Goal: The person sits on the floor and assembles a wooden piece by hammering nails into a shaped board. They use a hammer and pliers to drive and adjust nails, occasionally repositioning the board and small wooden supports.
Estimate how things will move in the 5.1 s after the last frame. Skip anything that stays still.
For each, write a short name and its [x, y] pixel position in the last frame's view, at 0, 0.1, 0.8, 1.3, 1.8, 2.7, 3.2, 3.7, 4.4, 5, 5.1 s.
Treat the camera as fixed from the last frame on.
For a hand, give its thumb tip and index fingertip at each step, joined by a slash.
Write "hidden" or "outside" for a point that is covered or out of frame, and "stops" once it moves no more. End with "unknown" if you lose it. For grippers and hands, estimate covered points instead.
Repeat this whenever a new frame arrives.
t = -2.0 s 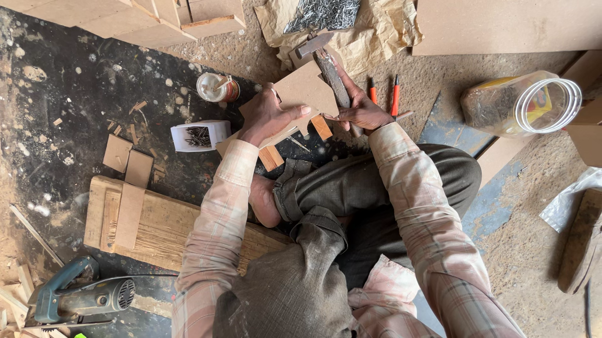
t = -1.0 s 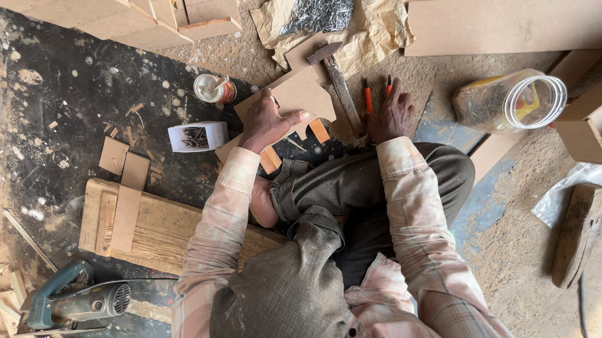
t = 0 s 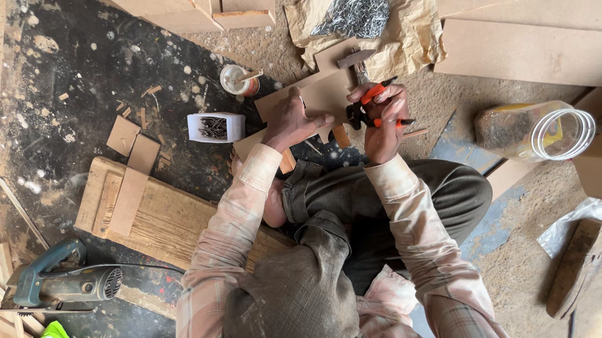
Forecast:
orange-handled pincer pliers: [374, 107] [372, 108] [355, 117] [360, 119] [364, 115] [360, 114] [418, 100] [403, 102] stops
shaped MDF board: [316, 101] [317, 101] [319, 103] [322, 104] [321, 106] [317, 103] [317, 108] [308, 110] [302, 112] stops
left hand: [331, 119]/[299, 98] [333, 119]/[301, 99] [330, 116]/[306, 99] [343, 120]/[306, 100] [341, 119]/[308, 99] [338, 119]/[305, 100] [328, 121]/[298, 99] [317, 126]/[287, 106] [306, 130]/[276, 107] [306, 125]/[277, 110] [307, 124]/[277, 108]
right hand: [399, 104]/[381, 98] [392, 105]/[375, 97] [355, 122]/[360, 95] [361, 111]/[356, 106] [387, 107]/[368, 99] [370, 106]/[358, 102] [480, 72]/[440, 72] [425, 69]/[417, 76] [338, 135]/[330, 116] stops

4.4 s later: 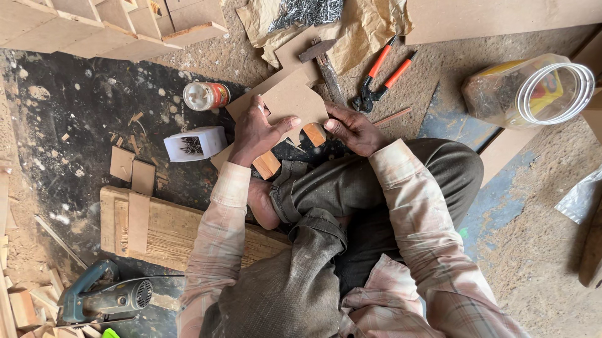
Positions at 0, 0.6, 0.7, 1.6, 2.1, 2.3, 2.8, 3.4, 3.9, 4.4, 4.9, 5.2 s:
shaped MDF board: [290, 107] [288, 108] [288, 108] [296, 120] [296, 121] [297, 121] [299, 122] [292, 116] stops
left hand: [297, 124]/[266, 105] [296, 120]/[266, 108] [296, 118]/[265, 107] [300, 16]/outside unknown
right hand: [328, 125]/[318, 105] [326, 124]/[316, 103] [326, 124]/[316, 103] [333, 134]/[325, 113] [333, 135]/[325, 114] [333, 135]/[327, 115] [335, 134]/[328, 112] [336, 128]/[328, 106] [334, 128]/[327, 106] [332, 128]/[322, 109] stops

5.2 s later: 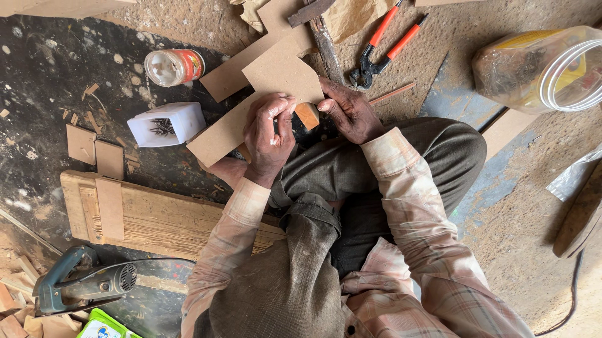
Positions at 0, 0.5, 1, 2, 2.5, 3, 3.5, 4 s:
hammer with wooden handle: [325, 45] [325, 45] [325, 45] [364, 51] [336, 110] [342, 114] [341, 105] [336, 108]
shaped MDF board: [274, 85] [274, 86] [275, 82] [281, 76] [283, 73] stops
left hand: [291, 103]/[285, 101] [293, 103]/[293, 99] [294, 100]/[298, 96] [305, 90]/[305, 90] [311, 89]/[303, 79] [311, 88]/[303, 82] stops
right hand: [321, 103]/[311, 80] [321, 103]/[312, 79] [322, 98]/[313, 78] [365, 88]/[380, 62] [373, 133]/[363, 103] [373, 136]/[362, 108] [376, 133]/[365, 104] [372, 131]/[357, 104]

